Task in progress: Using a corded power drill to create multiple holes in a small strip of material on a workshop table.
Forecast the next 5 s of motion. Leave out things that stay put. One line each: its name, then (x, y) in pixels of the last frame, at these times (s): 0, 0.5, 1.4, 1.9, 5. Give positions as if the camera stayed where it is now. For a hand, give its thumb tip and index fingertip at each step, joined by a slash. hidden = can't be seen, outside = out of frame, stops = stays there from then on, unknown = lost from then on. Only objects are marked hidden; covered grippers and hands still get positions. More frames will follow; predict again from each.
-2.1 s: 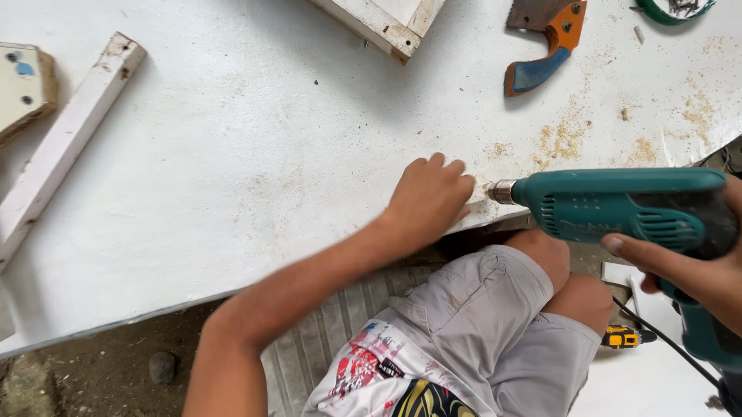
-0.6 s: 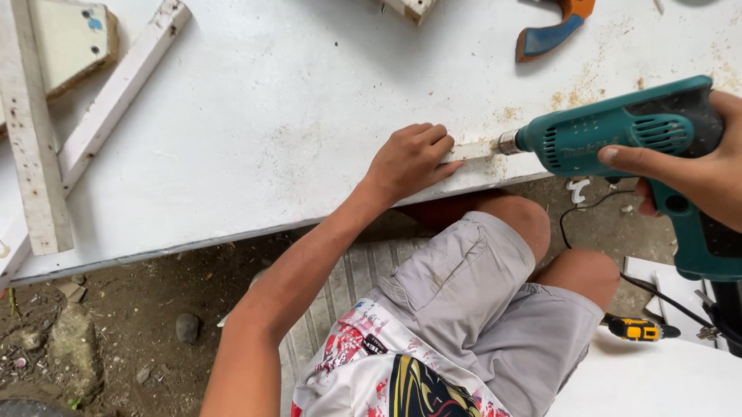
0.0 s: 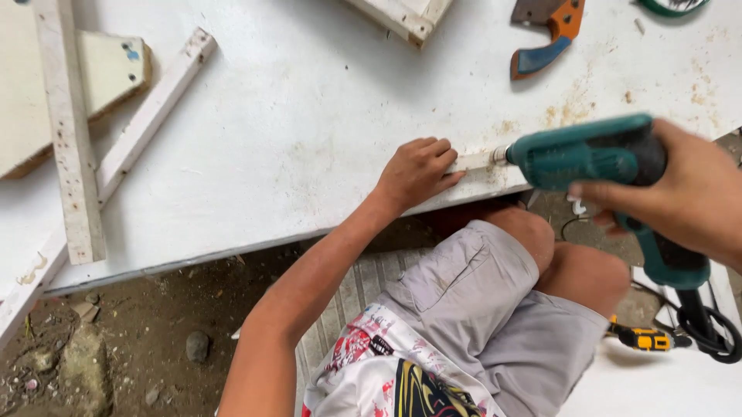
teal corded power drill: (589, 156) (596, 149) (653, 203) (678, 228) (592, 138)
short white wooden strip: (457, 164) (459, 164) (446, 141) (445, 169) (441, 174)
left hand: (463, 174)/(447, 165) (463, 170)/(443, 166) (451, 159)/(437, 141) (437, 171)/(430, 164) (456, 178)/(447, 172)
right hand: (571, 192)/(606, 156) (605, 189)/(619, 156) unknown

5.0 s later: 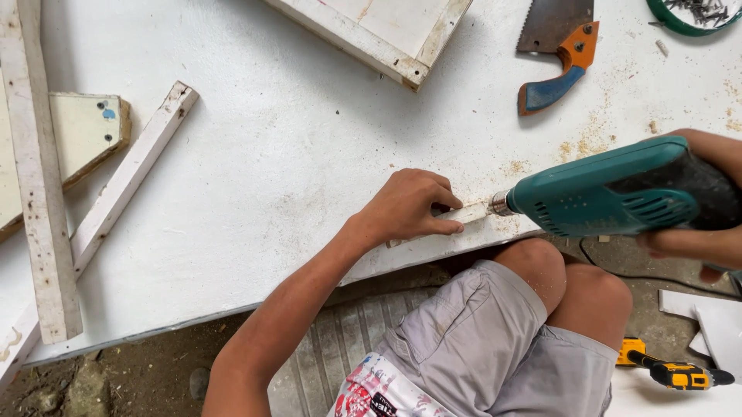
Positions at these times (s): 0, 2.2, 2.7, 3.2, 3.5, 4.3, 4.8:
left hand: (460, 227)/(450, 219) (468, 227)/(461, 210) (469, 226)/(463, 209) (463, 226)/(455, 211) stops

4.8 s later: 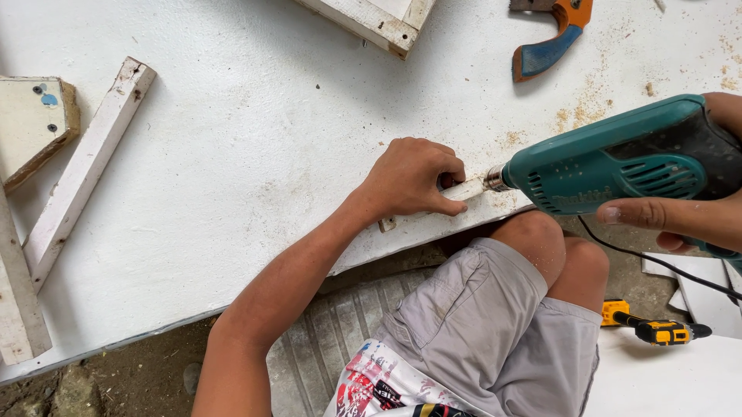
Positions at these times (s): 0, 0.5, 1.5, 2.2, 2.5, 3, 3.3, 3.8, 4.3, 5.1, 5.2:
teal corded power drill: (617, 160) (623, 158) (621, 159) (619, 168) (615, 167) (609, 143) (611, 148) stops
right hand: (602, 213)/(642, 137) (605, 213)/(645, 145) (601, 214)/(667, 140) (607, 224)/(649, 155) (627, 237)/(627, 135) (614, 202)/(621, 85) (609, 208)/(617, 108) (612, 212)/(640, 124) (610, 210)/(641, 126) (616, 211)/(646, 120) (615, 212)/(645, 121)

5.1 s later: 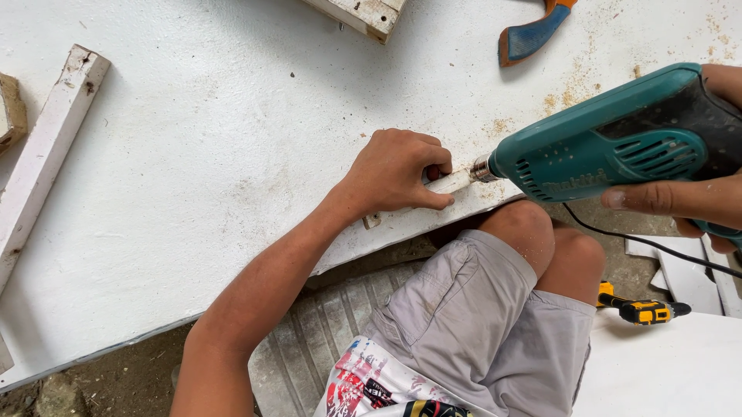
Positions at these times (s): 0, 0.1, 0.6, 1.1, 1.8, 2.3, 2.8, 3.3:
right hand: (608, 202)/(638, 106) (607, 202)/(637, 106) (604, 188)/(651, 106) (643, 217)/(643, 143) (625, 200)/(654, 213) (623, 203)/(645, 210) (620, 204)/(639, 215) (626, 205)/(655, 226)

